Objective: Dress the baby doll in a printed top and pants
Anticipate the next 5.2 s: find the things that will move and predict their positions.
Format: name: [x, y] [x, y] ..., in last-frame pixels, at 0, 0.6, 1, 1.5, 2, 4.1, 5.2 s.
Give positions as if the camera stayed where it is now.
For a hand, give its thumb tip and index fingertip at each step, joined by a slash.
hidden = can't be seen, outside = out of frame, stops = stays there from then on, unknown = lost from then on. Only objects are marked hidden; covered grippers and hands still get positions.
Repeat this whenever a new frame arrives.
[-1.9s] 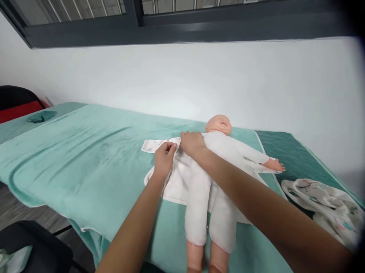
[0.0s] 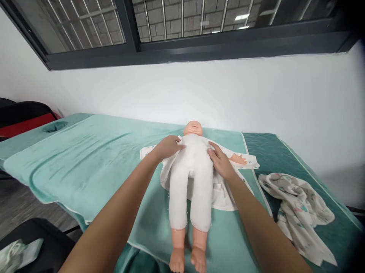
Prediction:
baby doll: [193, 165] [200, 163] [197, 163] [195, 160] [193, 151] [191, 172] [185, 172]
printed baby top: [221, 186] [183, 145] [184, 155] [211, 183] [181, 151] [212, 165] [191, 161]
left hand: [184, 147]/[179, 146] [199, 165]/[202, 160] [190, 177]/[190, 183] [202, 131]/[201, 133] [226, 156]/[231, 152] [215, 152]/[214, 149] [204, 140]/[203, 134]
right hand: [208, 149]/[208, 143] [210, 150]/[209, 144] [209, 149]/[209, 144] [204, 152]/[206, 142] [205, 158]/[200, 146] [220, 146]/[221, 148] [205, 167]/[197, 149]

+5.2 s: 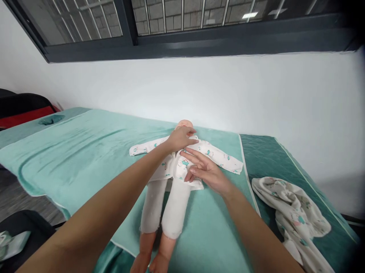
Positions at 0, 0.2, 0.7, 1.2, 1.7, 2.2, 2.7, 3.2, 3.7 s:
left hand: [197, 140]/[197, 134] [185, 137]/[194, 132] [167, 141]/[167, 134] [147, 177]/[151, 167] [151, 189]/[154, 188] [143, 192]/[145, 191] [142, 192]/[144, 192] [139, 191]/[141, 183] [157, 153]/[164, 154]
right hand: [192, 169]/[187, 149] [191, 171]/[186, 150] [195, 166]/[193, 143] [208, 169]/[205, 163] [194, 191]/[195, 181] [198, 202]/[196, 186] [176, 143]/[180, 138] [203, 149]/[202, 147] [197, 156]/[193, 158]

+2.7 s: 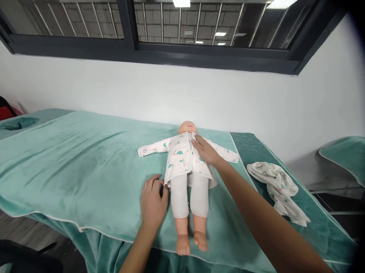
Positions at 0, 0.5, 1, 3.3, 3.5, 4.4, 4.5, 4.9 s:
baby doll: [189, 167] [189, 167] [190, 166] [196, 154] stops
printed baby top: [188, 155] [190, 156] [190, 156] [196, 146] stops
left hand: [164, 186]/[165, 186] [162, 185]/[162, 178] [174, 149]/[177, 151] [153, 142]/[152, 136] [158, 140]/[158, 140] [176, 158]/[180, 149] [177, 166]/[181, 153] [179, 169]/[181, 163]
right hand: [193, 139]/[191, 135] [215, 142]/[212, 142] [207, 150]/[202, 152] [223, 150]/[226, 142] [224, 151]/[226, 143] [215, 168]/[216, 158] [214, 170]/[216, 159] [221, 168]/[218, 159]

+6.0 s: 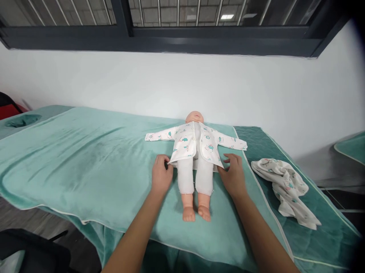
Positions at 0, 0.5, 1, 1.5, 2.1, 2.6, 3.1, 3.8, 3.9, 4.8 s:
printed baby top: [196, 143] [196, 142] [204, 141] [205, 140] [214, 145] [214, 147] stops
left hand: [169, 164]/[171, 162] [176, 161]/[179, 154] unknown
right hand: [219, 165]/[222, 155] [216, 164]/[215, 160] [217, 164]/[215, 159] [210, 159]/[210, 154] [241, 174]/[239, 176] [272, 166]/[280, 158] [233, 177]/[235, 174] [228, 173]/[233, 176] [241, 173]/[245, 173] [305, 169]/[299, 162]

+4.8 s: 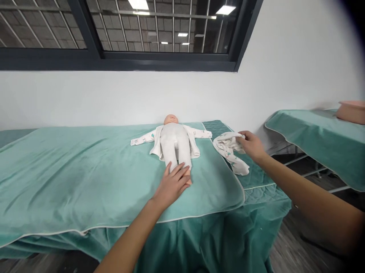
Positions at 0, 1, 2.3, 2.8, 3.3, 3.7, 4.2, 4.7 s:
printed baby pants: [230, 150] [161, 179] [182, 180] [183, 181] [183, 193] [181, 197] [185, 187] [185, 178]
left hand: [188, 184]/[192, 177] [140, 103]/[139, 113] [178, 145]/[184, 142] [184, 150]/[187, 145] [189, 172]/[189, 170] [193, 179]/[193, 175] [189, 172]/[191, 164] [188, 169]/[188, 158]
right hand: [237, 138]/[236, 136] [182, 134]/[198, 135] [188, 136]/[182, 143] [188, 161]/[180, 159] [191, 172]/[188, 171] [190, 173]/[186, 172] [198, 164]/[196, 163] [197, 155]/[195, 156]

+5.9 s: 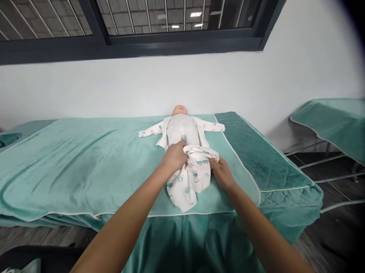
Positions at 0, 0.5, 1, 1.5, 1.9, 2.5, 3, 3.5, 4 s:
printed baby pants: [190, 174] [186, 159] [182, 160] [182, 158] [182, 160] [181, 162] [183, 155] [187, 157] [194, 168]
left hand: [183, 154]/[187, 151] [180, 140]/[183, 137] [174, 145]/[177, 141] [172, 147]/[170, 147] [168, 142]/[170, 142] [169, 143]/[168, 142] [177, 148]/[174, 141] [175, 149]/[172, 152] [185, 164]/[185, 170]
right hand: [209, 157]/[204, 152] [200, 143]/[200, 142] [180, 146]/[182, 143] [179, 139]/[182, 138] [177, 141]/[176, 144] [176, 151]/[171, 148] [177, 140]/[177, 139] [180, 148]/[180, 146] [187, 157]/[183, 156]

